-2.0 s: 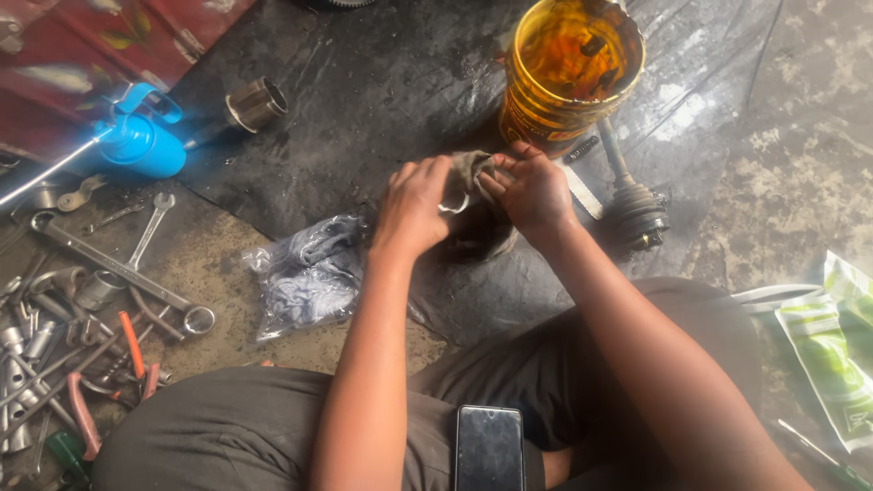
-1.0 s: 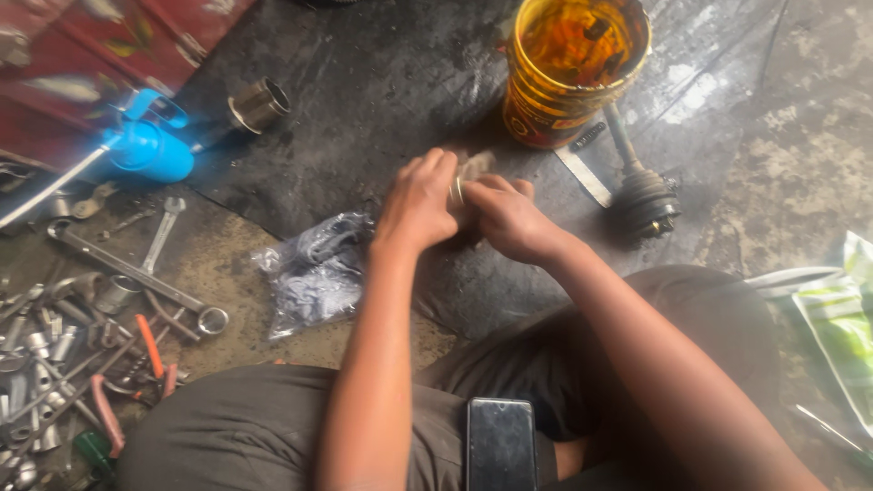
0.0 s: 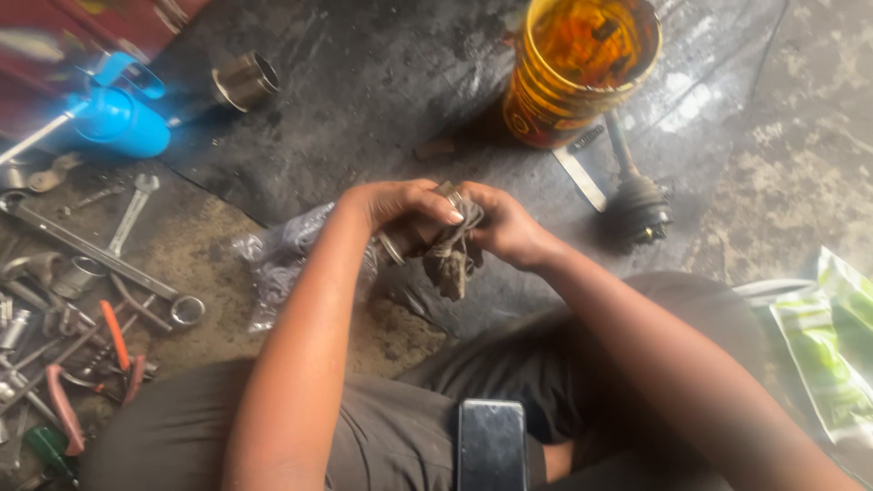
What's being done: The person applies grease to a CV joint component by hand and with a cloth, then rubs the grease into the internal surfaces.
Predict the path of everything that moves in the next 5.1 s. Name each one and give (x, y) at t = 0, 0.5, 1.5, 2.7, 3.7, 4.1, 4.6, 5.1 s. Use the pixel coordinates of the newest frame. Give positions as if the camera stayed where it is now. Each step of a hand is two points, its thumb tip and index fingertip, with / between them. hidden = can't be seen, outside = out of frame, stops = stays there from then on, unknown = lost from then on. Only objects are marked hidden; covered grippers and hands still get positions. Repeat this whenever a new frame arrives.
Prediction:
metal CV joint housing: (413, 235) (414, 242) (458, 184) (465, 173) (455, 167) (445, 159) (445, 165) (446, 173)
dirty grey-brown rag: (454, 252) (450, 269) (462, 208) (476, 141) (511, 172) (507, 166) (502, 161) (468, 157)
left hand: (453, 214)/(468, 217) (459, 226)/(464, 233) (451, 226)/(467, 179) (448, 164)/(450, 143) (441, 174)/(458, 131) (462, 184)/(447, 132) (463, 199)/(456, 147) (459, 178)/(462, 137)
right hand: (457, 234)/(448, 217) (461, 254)/(444, 229) (473, 213)/(461, 183) (457, 194)/(456, 187) (569, 123)/(554, 116) (555, 136)/(543, 114) (553, 132)/(529, 114) (486, 195)/(455, 168)

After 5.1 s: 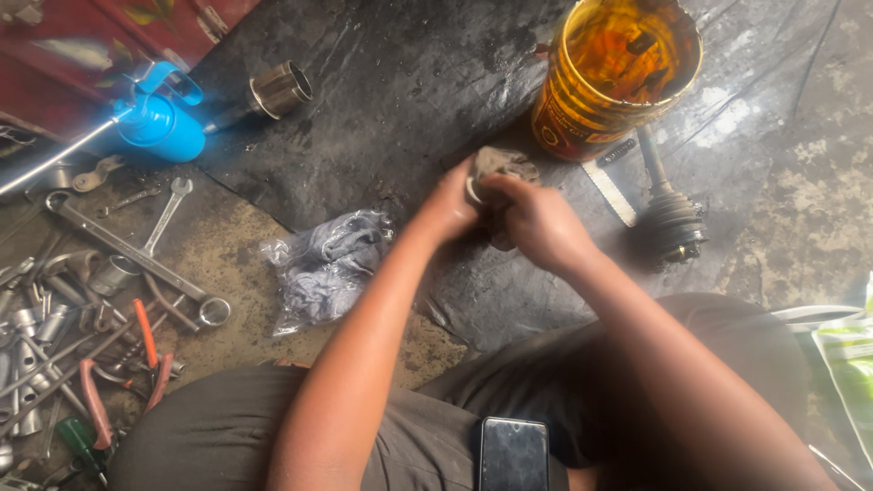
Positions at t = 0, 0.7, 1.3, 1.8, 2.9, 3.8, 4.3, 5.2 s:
metal CV joint housing: (477, 188) (492, 187) (506, 190) (491, 187) (509, 196) (516, 212) (524, 214) (459, 205)
dirty grey-brown rag: (502, 175) (529, 167) (541, 178) (526, 169) (563, 182) (550, 203) stops
left hand: (490, 194)/(495, 153) (505, 201)/(493, 152) (511, 221)/(514, 171) (504, 200)/(498, 161) (508, 222)/(511, 171) (509, 234)/(526, 189) (513, 235)/(529, 189) (441, 233)/(473, 196)
right hand: (520, 214)/(488, 185) (504, 220)/(505, 192) (509, 229)/(511, 200) (501, 209)/(505, 198) (609, 167)/(600, 137) (526, 253)/(506, 230) (516, 245)/(512, 237) (514, 250)/(479, 211)

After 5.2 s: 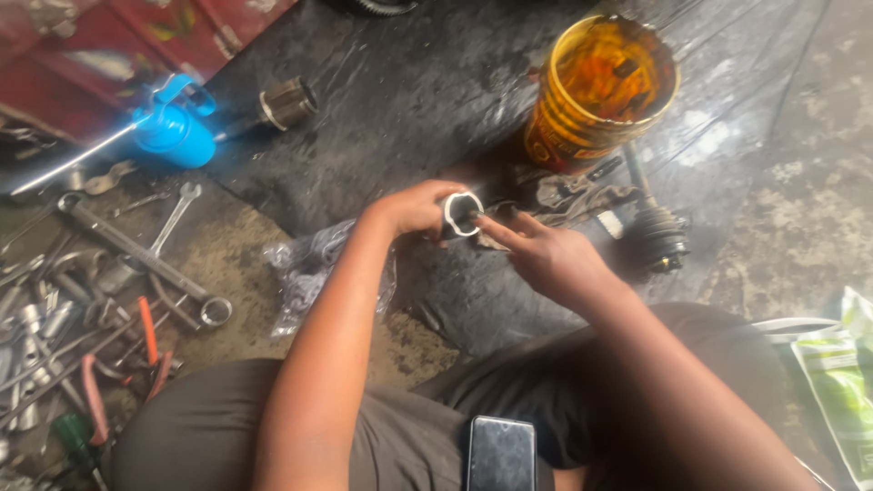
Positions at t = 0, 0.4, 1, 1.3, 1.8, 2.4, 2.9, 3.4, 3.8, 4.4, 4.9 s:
left hand: (443, 241)/(475, 206) (442, 245)/(474, 201) (447, 240)/(468, 190) (448, 240)/(467, 189) (450, 239)/(470, 191) (452, 246)/(477, 203) stops
right hand: (513, 257)/(480, 219) (517, 215)/(513, 159) (618, 149)/(619, 110) (631, 163)/(628, 132) (724, 118)/(692, 63) (683, 150)/(637, 125) (625, 143)/(600, 126) (702, 142)/(633, 83) (682, 172)/(656, 99) (735, 129)/(677, 105) (760, 155)/(779, 116)

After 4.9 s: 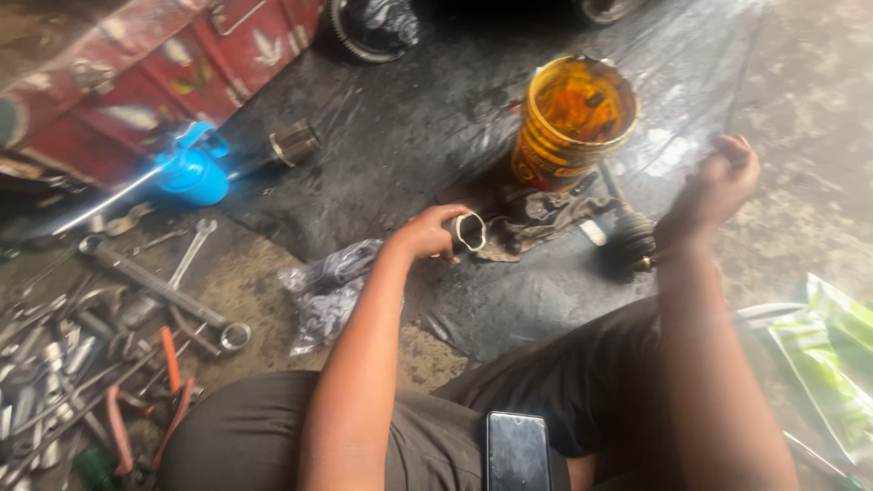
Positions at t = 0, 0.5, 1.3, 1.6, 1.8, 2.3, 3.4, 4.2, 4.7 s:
metal CV joint housing: (467, 232) (482, 212) (484, 211) (493, 219) (492, 222) (479, 208) (483, 195) (455, 175) (455, 175)
dirty grey-brown rag: (539, 221) (539, 221) (539, 221) (539, 221) (539, 221) (539, 221) (539, 221) (530, 182) (525, 152)
left hand: (459, 258)/(474, 218) (469, 239)/(483, 212) (473, 240)/(489, 217) (464, 242)/(495, 225) (465, 242)/(497, 225) (468, 240)/(485, 209) (463, 242)/(475, 195) (507, 215)/(509, 165) (465, 132)/(487, 140)
right hand: (713, 163)/(724, 131) (520, 220)/(494, 205) (502, 245)/(467, 232) (505, 262)/(482, 249) (499, 262)/(486, 252) (520, 252)/(509, 183) (590, 184)/(571, 179) (526, 205)/(528, 167) (550, 161)/(551, 138)

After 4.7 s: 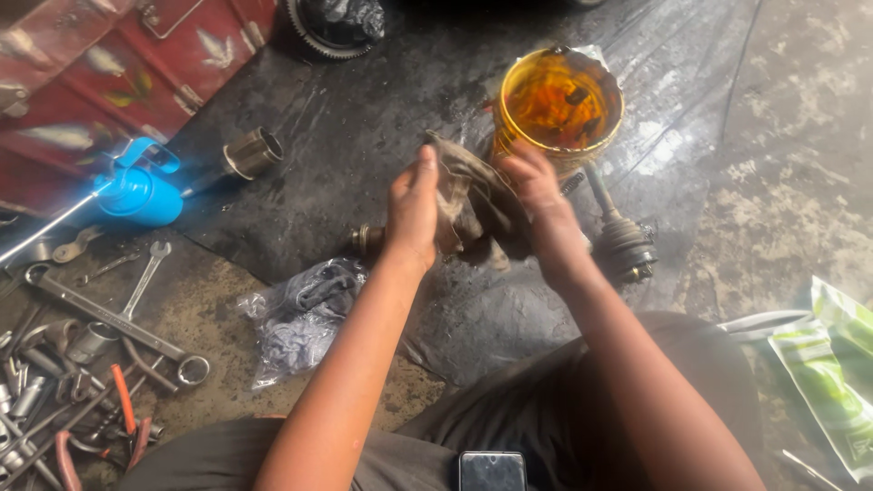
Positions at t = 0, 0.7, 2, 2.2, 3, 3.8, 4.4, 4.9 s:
dirty grey-brown rag: (471, 198) (494, 203) (506, 210) (471, 196) (453, 212) (456, 163) (474, 209) (478, 252)
left hand: (424, 148)/(452, 153) (498, 180)/(499, 163) (537, 210)/(543, 196) (479, 158)/(483, 151) (480, 196)/(473, 187) (440, 155)/(506, 178) (481, 190)/(489, 192) (452, 195)/(464, 212)
right hand: (521, 179)/(525, 148) (578, 155)/(527, 143) (648, 153)/(557, 109) (628, 156)/(528, 122) (524, 191)/(456, 181) (604, 159)/(499, 138) (503, 190)/(444, 189) (438, 299)/(486, 295)

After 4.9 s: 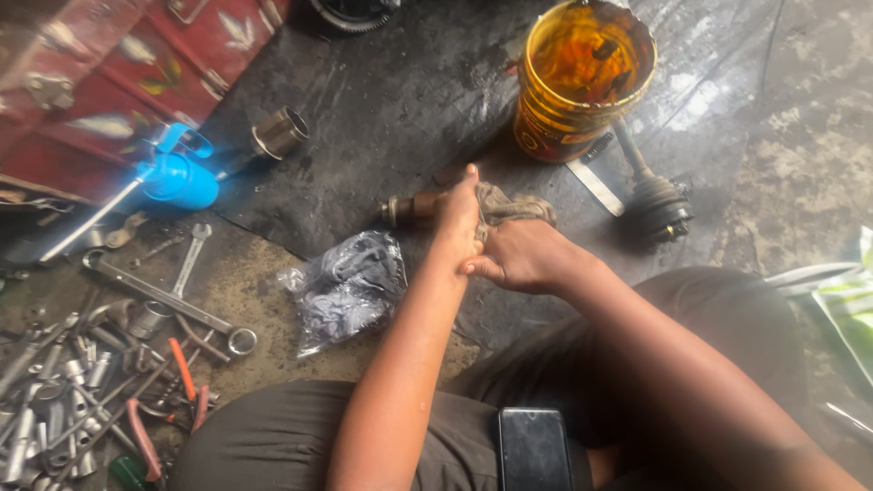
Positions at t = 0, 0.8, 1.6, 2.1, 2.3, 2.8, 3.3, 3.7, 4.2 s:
dirty grey-brown rag: (507, 211) (436, 162) (459, 193) (492, 178) (529, 174) (488, 210) (373, 167) hidden hidden
left hand: (473, 168)/(486, 186) (386, 86)/(428, 112) (449, 142)/(450, 129) (442, 111)/(495, 119) (465, 121)/(514, 136) (439, 150)/(461, 167) (341, 109)/(375, 131) (553, 199)/(567, 176) (460, 247)/(452, 201)
right hand: (465, 270)/(512, 266) (601, 157)/(507, 127) (538, 190)/(457, 181) (529, 223)/(485, 153) (507, 235)/(474, 182) (472, 249)/(464, 224) (465, 256)/(441, 227) (641, 134)/(567, 111) (674, 128)/(571, 88)

